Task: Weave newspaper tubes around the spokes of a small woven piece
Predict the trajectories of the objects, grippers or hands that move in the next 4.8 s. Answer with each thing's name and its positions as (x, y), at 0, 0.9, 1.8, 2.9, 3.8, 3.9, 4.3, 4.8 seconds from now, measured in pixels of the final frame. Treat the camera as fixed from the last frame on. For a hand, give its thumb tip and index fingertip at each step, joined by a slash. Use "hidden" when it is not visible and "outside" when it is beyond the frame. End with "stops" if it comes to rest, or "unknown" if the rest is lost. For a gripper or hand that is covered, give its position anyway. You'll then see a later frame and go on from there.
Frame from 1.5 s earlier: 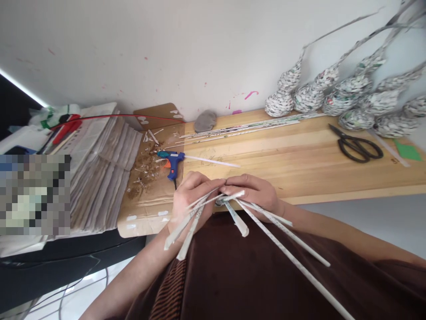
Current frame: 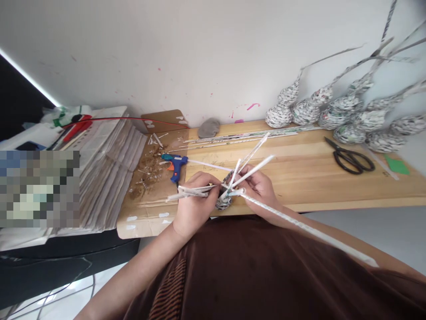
left hand: (216, 185)/(221, 187) (224, 193)/(227, 195) (221, 191)/(226, 190) (217, 190)/(223, 192) (219, 195)/(221, 203) (218, 193)/(221, 199) (218, 189)/(220, 187) (212, 183)/(215, 189)
right hand: (234, 179)/(233, 181) (229, 198)/(223, 185) (233, 196)/(227, 196) (232, 195)/(227, 191) (228, 185)/(223, 188) unknown

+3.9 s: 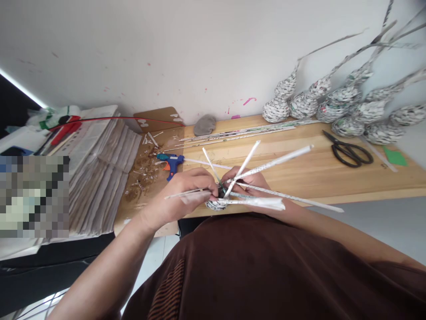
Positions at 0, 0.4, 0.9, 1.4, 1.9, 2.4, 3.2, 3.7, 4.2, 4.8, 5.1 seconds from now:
small woven newspaper piece with tube spokes: (218, 196) (218, 196) (222, 192) (222, 194) (221, 194) (220, 195) (221, 196) (220, 197) (218, 196) (224, 190) (224, 190)
left hand: (214, 193)/(217, 199) (214, 189)/(216, 187) (208, 183)/(211, 189) (209, 187)/(213, 189) (208, 188)/(216, 192) (212, 189)/(221, 194) (210, 189)/(210, 191) (212, 186)/(216, 187) (209, 187)/(209, 192) (212, 187)/(219, 188) (213, 187)/(219, 190)

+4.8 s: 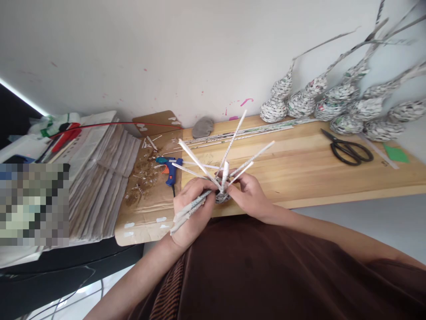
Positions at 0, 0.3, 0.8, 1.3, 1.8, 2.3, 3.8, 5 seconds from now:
left hand: (210, 190)/(216, 190) (210, 190)/(217, 192) (213, 185)/(211, 182) (214, 185)/(224, 186) (215, 182)/(221, 185) (216, 183)/(222, 183) (215, 187)/(221, 187) (222, 185)/(225, 184)
right hand: (220, 185)/(218, 177) (222, 184)/(219, 182) (228, 187)/(221, 186) (229, 182)/(231, 182) (232, 182)/(227, 182) (223, 188)/(221, 185) (228, 189)/(224, 183) (230, 180)/(229, 179)

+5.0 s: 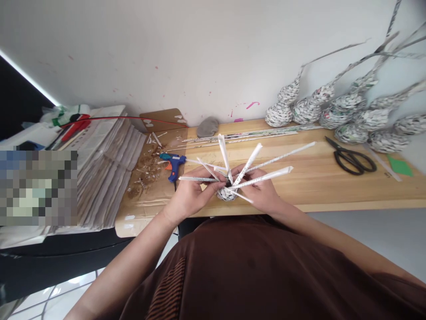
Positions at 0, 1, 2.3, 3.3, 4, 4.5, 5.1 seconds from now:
left hand: (224, 184)/(227, 183) (225, 183)/(227, 181) (224, 186)/(224, 190) (227, 184)/(229, 181) (232, 192)/(236, 194) (233, 193)/(236, 195) (227, 189)/(232, 186)
right hand: (232, 180)/(231, 179) (235, 182)/(236, 184) (239, 184)/(232, 184) (237, 186)/(235, 186) (239, 172)/(240, 184) (234, 180)/(232, 187) (237, 193)/(228, 186)

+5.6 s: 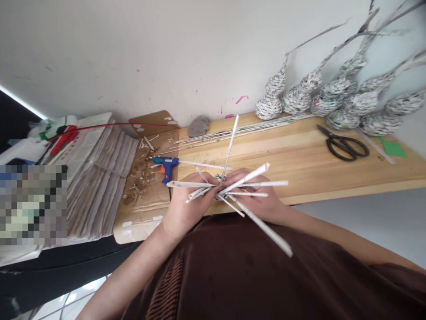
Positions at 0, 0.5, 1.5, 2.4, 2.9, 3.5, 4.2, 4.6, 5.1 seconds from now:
small woven newspaper piece with tube spokes: (221, 188) (218, 187) (212, 186) (214, 190) (211, 192) (207, 189) (208, 187) (213, 191) (217, 194)
left hand: (220, 185)/(218, 187) (216, 181)/(214, 182) (211, 179)/(217, 184) (209, 187)/(206, 187) (211, 200)/(208, 194) (203, 199)/(201, 192) (203, 198)/(204, 198) (208, 190)/(212, 187) (209, 186)/(208, 191)
right hand: (229, 190)/(223, 189) (224, 187)/(223, 186) (220, 174)/(222, 178) (223, 181)/(219, 185) (224, 189)/(216, 193) (219, 194)/(215, 199) (219, 195)/(212, 199) (220, 189)/(215, 195) (220, 184)/(218, 186)

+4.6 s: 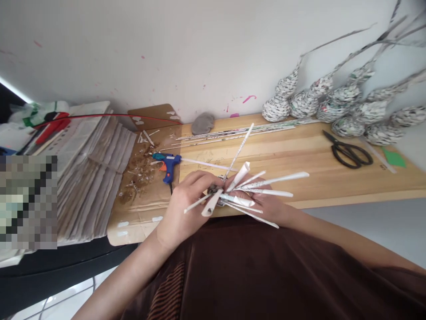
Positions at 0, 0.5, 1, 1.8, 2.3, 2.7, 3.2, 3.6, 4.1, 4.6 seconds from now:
small woven newspaper piece with tube spokes: (223, 194) (227, 196) (227, 197) (228, 197) (236, 196) (231, 193) (231, 193) (234, 194) (235, 195) (239, 198)
left hand: (216, 192)/(222, 189) (218, 188)/(216, 193) (219, 189)/(217, 194) (222, 192)/(221, 195) (223, 188)/(226, 187) (216, 188)/(218, 187) (226, 191)/(225, 191) (229, 193)/(229, 191) (223, 189)/(227, 191) (225, 188)/(226, 188)
right hand: (231, 192)/(225, 198) (230, 186)/(228, 189) (241, 191)/(229, 190) (236, 190)/(234, 189) (237, 178)/(234, 176) (237, 186)/(231, 187) (234, 197)/(230, 192) (241, 194)/(237, 194) (242, 187)/(237, 187) (241, 185)/(233, 189)

